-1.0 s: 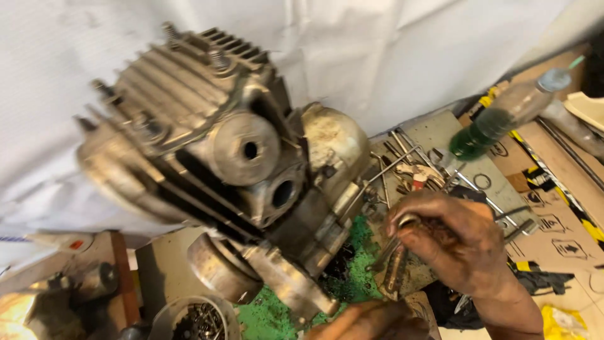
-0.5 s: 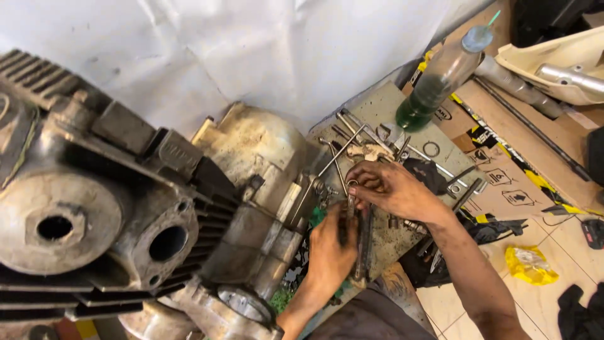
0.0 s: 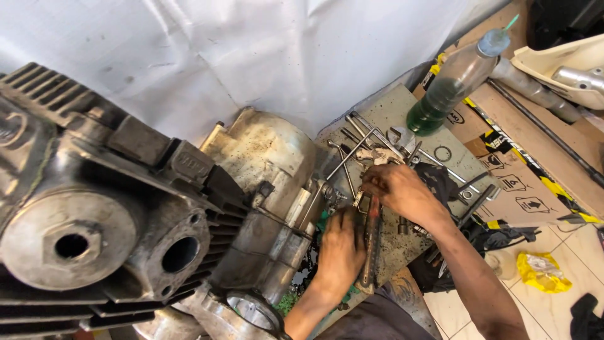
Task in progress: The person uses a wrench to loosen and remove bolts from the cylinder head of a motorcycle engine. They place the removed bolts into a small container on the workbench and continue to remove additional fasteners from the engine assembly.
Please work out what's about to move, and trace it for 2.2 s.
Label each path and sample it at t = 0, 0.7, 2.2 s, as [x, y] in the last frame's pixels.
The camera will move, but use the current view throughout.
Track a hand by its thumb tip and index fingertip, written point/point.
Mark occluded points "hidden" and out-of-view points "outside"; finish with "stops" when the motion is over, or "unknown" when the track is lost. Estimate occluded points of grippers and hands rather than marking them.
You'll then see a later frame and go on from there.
small steel combination wrench: [358, 203] outside outside
left hand: [353, 242]/[353, 213] outside [43, 335]/outside
right hand: [372, 191]/[370, 181] [224, 289]/[216, 275] [49, 291]/[13, 221]

